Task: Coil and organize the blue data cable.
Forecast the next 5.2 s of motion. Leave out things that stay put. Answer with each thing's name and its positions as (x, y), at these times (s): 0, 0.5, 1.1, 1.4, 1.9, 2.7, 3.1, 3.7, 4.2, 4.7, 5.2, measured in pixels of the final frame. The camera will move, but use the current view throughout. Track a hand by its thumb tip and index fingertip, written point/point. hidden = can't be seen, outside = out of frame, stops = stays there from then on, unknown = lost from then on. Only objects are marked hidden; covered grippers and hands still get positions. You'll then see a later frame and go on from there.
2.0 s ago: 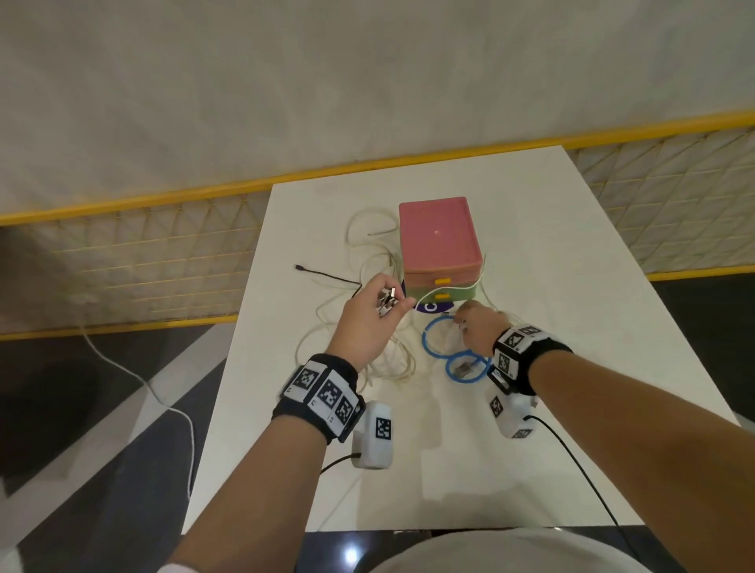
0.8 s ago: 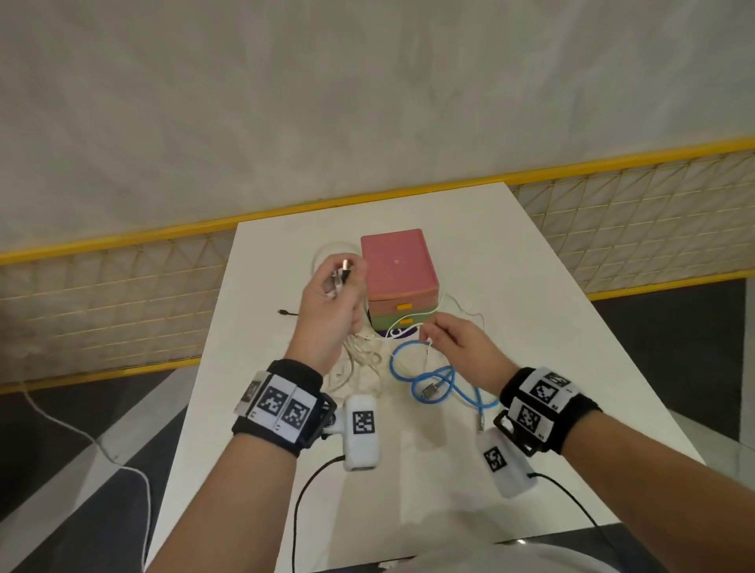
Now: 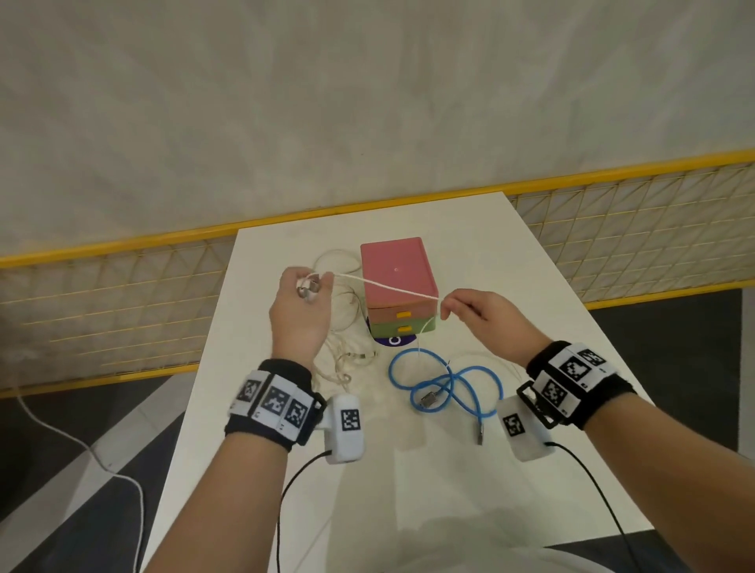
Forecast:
blue data cable: (445, 383) (445, 383) (445, 383) (445, 383) (445, 383) (445, 383) (445, 383) (419, 380) (396, 391) (412, 359) (409, 336)
bunch of white and black cables: (342, 319) (347, 324) (336, 327) (345, 341) (348, 341) (335, 336) (334, 349) (326, 349) (334, 347) (336, 348) (334, 337)
left hand: (328, 268)/(317, 268) (340, 268)/(339, 287) (312, 263)/(309, 275) (400, 300)/(384, 317) (376, 288)/(373, 305) (318, 284)/(315, 292) (339, 313)/(339, 309) (371, 326)/(367, 328) (374, 295)/(364, 305) (388, 305)/(380, 302) (388, 330)/(381, 338)
right hand: (449, 299)/(445, 320) (434, 308)/(425, 325) (439, 311)/(424, 319) (420, 310)/(410, 323) (422, 316)/(416, 331) (383, 264)/(379, 279) (409, 350)/(408, 358) (423, 351)/(414, 350) (399, 355)/(397, 361) (417, 336)/(408, 342) (422, 338)/(422, 344)

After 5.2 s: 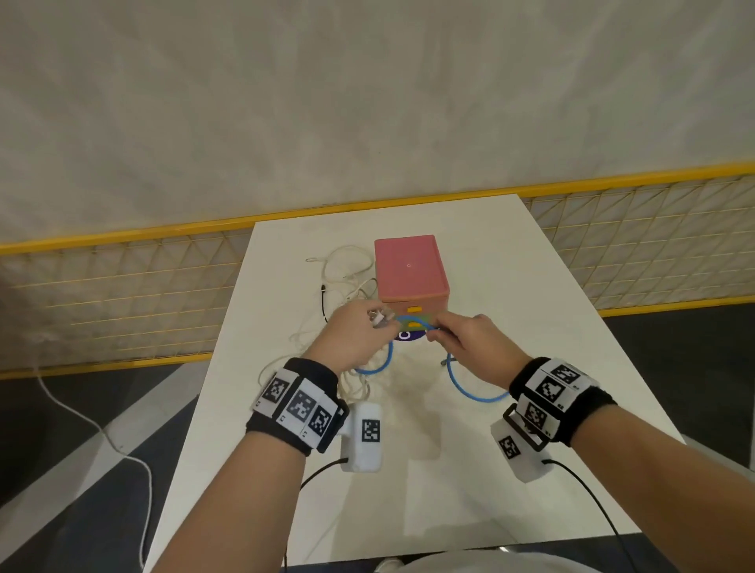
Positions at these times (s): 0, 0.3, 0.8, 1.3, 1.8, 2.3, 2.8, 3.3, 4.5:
blue data cable: (422, 324) (433, 333) (406, 310) (411, 351) (411, 321) (408, 333) (416, 314) (414, 315) (369, 308)
left hand: (400, 320)/(393, 328) (416, 319)/(415, 289) (354, 268)/(345, 293) (421, 327)/(418, 317) (366, 288)/(352, 307) (361, 292)/(350, 313) (413, 333)/(398, 334) (373, 324)/(364, 317) (363, 306)/(369, 289)
right hand: (433, 331)/(432, 337) (427, 319)/(417, 322) (440, 336)/(436, 338) (427, 326)/(418, 323) (454, 313)/(448, 308) (429, 364)/(430, 346) (429, 305)/(432, 307) (444, 328)/(435, 312) (376, 327)/(371, 292)

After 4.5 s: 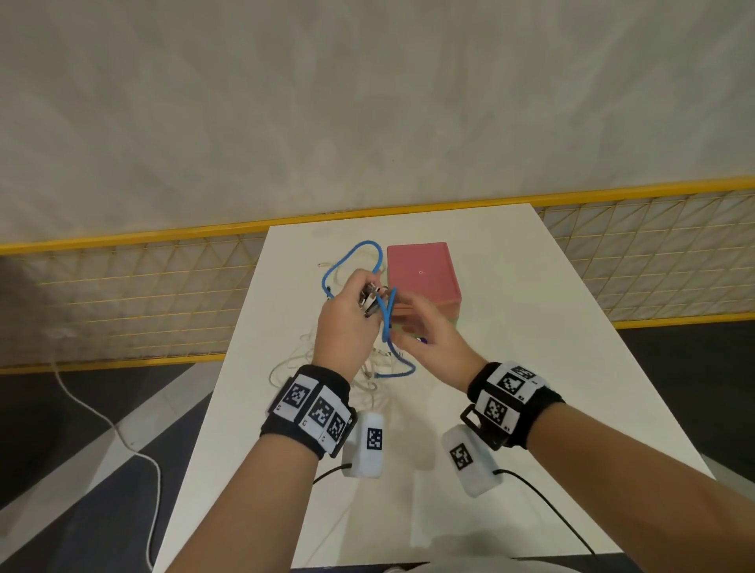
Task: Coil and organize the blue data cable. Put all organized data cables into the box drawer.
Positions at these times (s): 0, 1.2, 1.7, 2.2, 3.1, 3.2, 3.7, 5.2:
blue data cable: (386, 313) (417, 378) (419, 381) (425, 377) (447, 375) (465, 371) (475, 370) (443, 358)
bunch of white and black cables: (360, 337) (376, 329) (380, 366) (389, 361) (422, 333) (429, 319) (428, 368) (388, 318)
left hand: (377, 311)/(383, 294) (421, 280)/(415, 249) (415, 261)/(436, 270) (444, 283)/(427, 297) (384, 254)/(390, 251) (355, 240)/(362, 235) (426, 277)/(431, 276) (345, 228)/(334, 278)
right hand: (389, 332)/(384, 297) (363, 350)/(368, 324) (381, 315)/(376, 324) (383, 301)/(380, 305) (424, 328)/(437, 320) (434, 326)/(451, 317) (419, 321)/(420, 329) (433, 331)/(436, 341)

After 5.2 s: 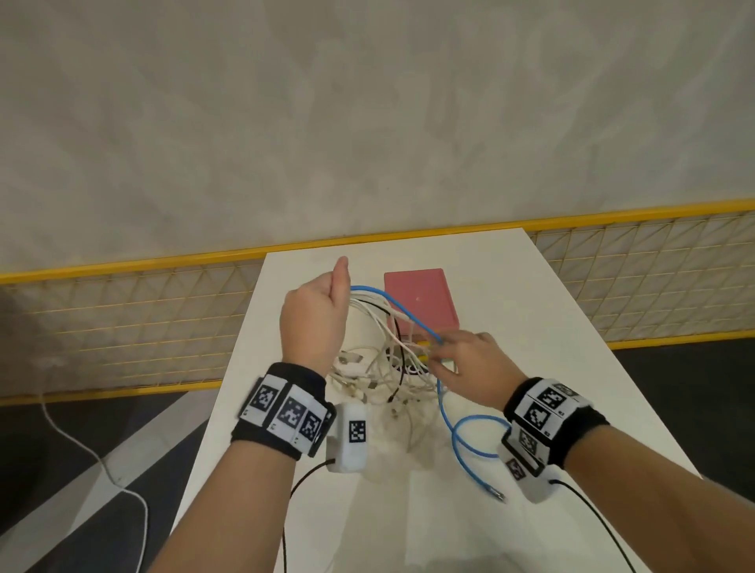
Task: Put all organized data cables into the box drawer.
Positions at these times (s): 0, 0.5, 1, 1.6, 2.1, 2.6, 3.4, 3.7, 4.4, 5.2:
blue data cable: (444, 390) (438, 384) (504, 437) (453, 367) (446, 388) (445, 372) (423, 289) (429, 272) (463, 374) (419, 301)
bunch of white and black cables: (387, 348) (390, 354) (422, 385) (413, 345) (404, 348) (413, 343) (409, 297) (410, 300) (439, 390) (402, 305)
left hand: (344, 261)/(333, 311) (363, 263)/(352, 314) (395, 287)/(400, 302) (360, 266)/(340, 314) (333, 272)/(336, 286) (410, 282)/(375, 321) (353, 235)/(329, 287) (349, 241)/(332, 295) (415, 280)/(414, 287) (341, 216)/(322, 270)
right hand: (432, 361)/(435, 370) (373, 332)/(376, 315) (384, 329)/(385, 345) (418, 360)/(421, 302) (405, 325)/(413, 340) (411, 318)/(411, 298) (448, 297)/(473, 332) (459, 343)/(470, 301) (391, 321)/(390, 328) (465, 388)/(453, 374)

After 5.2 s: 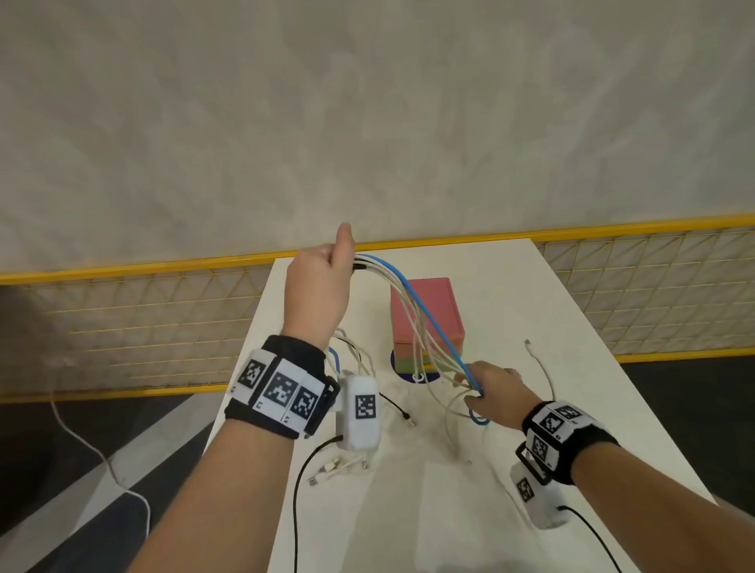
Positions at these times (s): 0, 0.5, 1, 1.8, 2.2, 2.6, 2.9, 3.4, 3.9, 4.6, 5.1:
blue data cable: (425, 310) (406, 310) (409, 340) (416, 303) (428, 307) (444, 405) (440, 297) (443, 396) (466, 374) (482, 436) (475, 439)
bunch of white and black cables: (407, 313) (376, 304) (390, 317) (400, 305) (408, 318) (433, 380) (452, 295) (452, 372) (454, 361) (456, 390) (489, 399)
left hand: (349, 224)/(329, 278) (317, 201)/(311, 255) (370, 240)/(359, 293) (318, 216)/(333, 277) (351, 228)/(353, 283) (439, 279)/(415, 245) (404, 351)/(399, 367) (437, 333)/(430, 334) (382, 361)/(375, 368) (428, 376)/(435, 348) (446, 327)/(465, 314)
right hand: (469, 398)/(457, 384) (477, 393)/(464, 401) (399, 314)/(408, 268) (470, 391)/(474, 389) (461, 322)/(462, 290) (415, 311)/(416, 306) (486, 277)/(495, 280) (447, 339)/(428, 327) (489, 376)/(477, 320) (431, 373)/(425, 373) (424, 374)/(424, 381)

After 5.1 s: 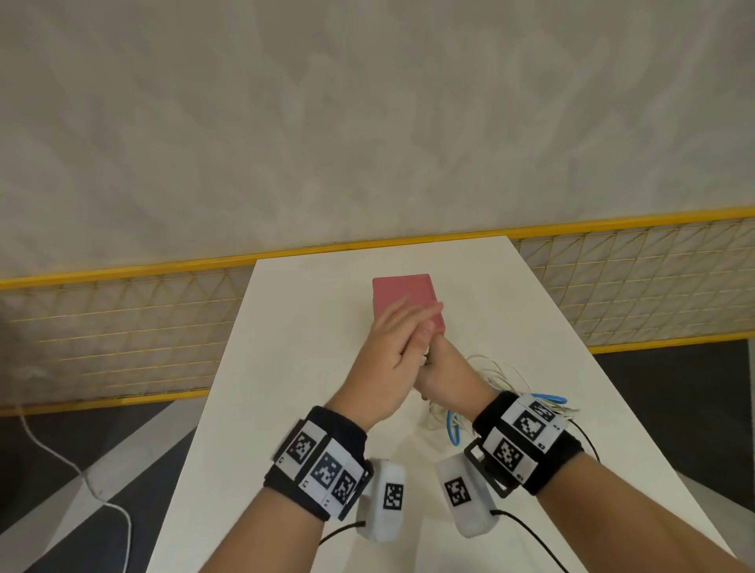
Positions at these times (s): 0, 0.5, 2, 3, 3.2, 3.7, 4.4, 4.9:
blue data cable: (454, 423) (457, 430) (450, 404) (419, 393) (419, 388) (423, 384) (407, 361) (399, 353)
bunch of white and black cables: (466, 384) (457, 390) (435, 351) (408, 364) (423, 365) (415, 355) (403, 350) (385, 346)
left hand: (425, 317)/(443, 305) (437, 327)/(425, 342) (402, 297)/(414, 315) (380, 297)/(384, 319) (433, 338)/(411, 355) (415, 319)/(393, 350) (422, 308)/(420, 334) (387, 278)/(383, 303)
right hand: (405, 364)/(405, 370) (398, 372)/(399, 374) (441, 334)/(433, 341) (451, 358)/(458, 370) (432, 338)/(441, 353) (456, 341)/(458, 356) (406, 363)/(402, 347) (405, 371)/(408, 369)

